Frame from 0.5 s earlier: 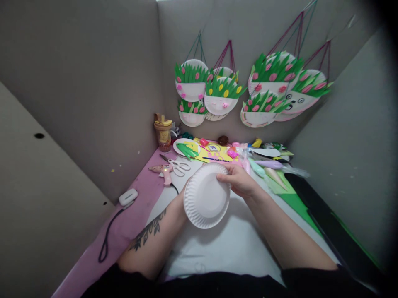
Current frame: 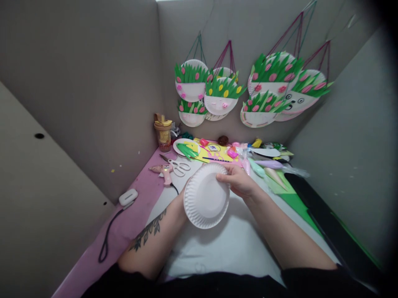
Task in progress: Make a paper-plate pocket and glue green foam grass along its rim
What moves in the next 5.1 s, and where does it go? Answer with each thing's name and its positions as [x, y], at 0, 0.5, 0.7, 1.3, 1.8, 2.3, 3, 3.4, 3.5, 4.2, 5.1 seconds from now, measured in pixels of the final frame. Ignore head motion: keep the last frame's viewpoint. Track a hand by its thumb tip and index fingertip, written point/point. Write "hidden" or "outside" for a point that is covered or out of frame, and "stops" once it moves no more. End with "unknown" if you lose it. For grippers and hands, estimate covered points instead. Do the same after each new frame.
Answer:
white paper-plate pocket: [207, 195] [209, 190] [211, 194] [215, 201] [215, 202] [214, 202] [209, 190] [222, 167] [222, 165] [221, 167] [219, 163]
right hand: [216, 178]/[209, 172] [229, 173]/[225, 175] [229, 175]/[224, 174] [228, 180]/[228, 180] [228, 181]/[228, 181] [225, 182]/[227, 178] [222, 176]/[221, 172] [237, 171]/[237, 165] [236, 172]/[236, 168] [231, 174]/[232, 175] [230, 169]/[228, 170]

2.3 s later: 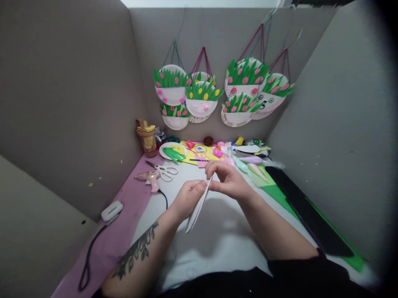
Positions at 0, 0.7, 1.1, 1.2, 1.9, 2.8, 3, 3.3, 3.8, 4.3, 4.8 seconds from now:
white paper-plate pocket: [199, 205] [194, 194] [203, 170] [203, 168] [203, 170] [201, 167] [201, 168] [200, 169] [201, 170] [200, 171] [198, 175]
left hand: [207, 181]/[200, 195] [198, 171]/[200, 176] [190, 176]/[190, 169] [190, 176]/[192, 174] [193, 177]/[195, 174] [191, 173]/[193, 172] [193, 174]/[193, 172] [192, 174]/[193, 173] [192, 174]/[193, 172] [192, 174]/[193, 174] [194, 176]/[194, 178]
right hand: [207, 185]/[210, 180] [205, 178]/[203, 175] [218, 172]/[216, 167] [217, 174]/[215, 171] [212, 176]/[213, 177] [211, 171]/[210, 172] [210, 171]/[209, 174] [208, 171]/[208, 174] [211, 169]/[210, 173] [209, 169]/[208, 171] [204, 174]/[203, 176]

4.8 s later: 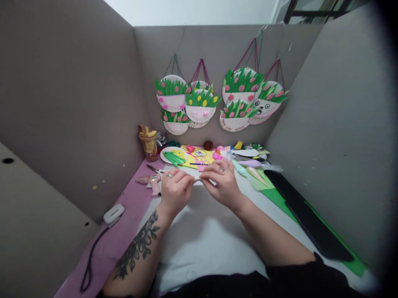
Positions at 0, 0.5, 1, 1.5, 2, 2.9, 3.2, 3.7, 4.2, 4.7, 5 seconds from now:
white paper-plate pocket: [197, 178] [197, 179] [198, 179] [200, 181] [206, 186] stops
left hand: [194, 178]/[193, 181] [194, 178]/[194, 180] [196, 179]/[198, 181] [196, 179]/[197, 181] [202, 186]/[205, 187] [203, 186]/[203, 190] stops
right hand: [203, 176]/[201, 178] [203, 175]/[201, 178] [202, 178]/[201, 181] [205, 176]/[204, 180] [211, 184]/[209, 189] [213, 185]/[210, 188] [218, 184]/[213, 187] [217, 186]/[210, 189] [214, 187]/[208, 187] stops

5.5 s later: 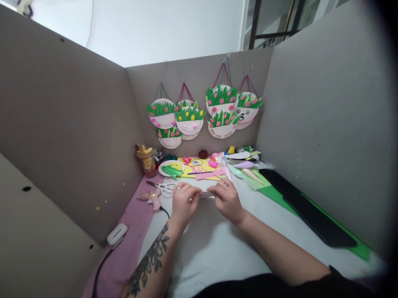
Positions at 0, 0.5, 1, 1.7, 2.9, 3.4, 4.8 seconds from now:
white paper-plate pocket: [205, 193] [205, 193] [203, 192] [202, 183] [203, 177] [217, 184] [215, 191]
left hand: [200, 193]/[201, 194] [200, 192]/[203, 194] [196, 191]/[199, 195] [191, 188]/[195, 186] [186, 182]/[185, 179] [195, 187]/[199, 183] [198, 196]/[201, 193]
right hand: [214, 190]/[207, 193] [213, 190]/[206, 193] [209, 193]/[205, 191] [216, 189]/[210, 190] [215, 189]/[216, 177] [209, 191]/[205, 187] [208, 198]/[200, 193]

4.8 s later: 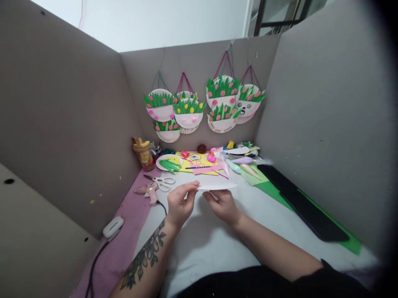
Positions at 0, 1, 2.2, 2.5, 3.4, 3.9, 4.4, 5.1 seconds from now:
white paper-plate pocket: [213, 186] [208, 187] [211, 179] [210, 178] [208, 177] [208, 175] [206, 175] [208, 180]
left hand: [195, 190]/[198, 188] [201, 194]/[204, 193] [188, 185]/[193, 184] [188, 184]/[191, 182] [188, 183]/[188, 183] [187, 182]/[189, 182] [186, 181]/[188, 181] [192, 184]/[193, 180]
right hand: [205, 193]/[197, 188] [203, 196]/[195, 195] [213, 184]/[211, 179] [216, 181]/[215, 173] [218, 177]/[219, 171] [218, 175]/[218, 172] [215, 176]/[215, 176] [209, 185]/[206, 182]

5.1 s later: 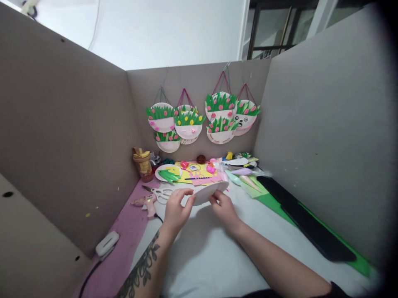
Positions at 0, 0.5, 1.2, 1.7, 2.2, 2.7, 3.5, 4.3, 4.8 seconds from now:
white paper-plate pocket: [208, 193] [211, 189] [199, 184] [200, 183] [203, 183] [204, 183] [197, 179] [202, 175] [201, 178]
left hand: [192, 196]/[193, 193] [193, 198]/[195, 195] [174, 188]/[175, 190] [178, 186]/[178, 187] [183, 189]/[182, 188] [184, 190]/[184, 189] [178, 188]/[176, 185] [186, 191]/[185, 190] [197, 196]/[197, 203]
right hand: [209, 197]/[206, 195] [211, 196]/[206, 195] [222, 188]/[226, 180] [222, 185]/[221, 186] [224, 184]/[224, 187] [224, 183]/[224, 187] [215, 189]/[218, 195] [213, 191]/[214, 195] [213, 193]/[214, 202]

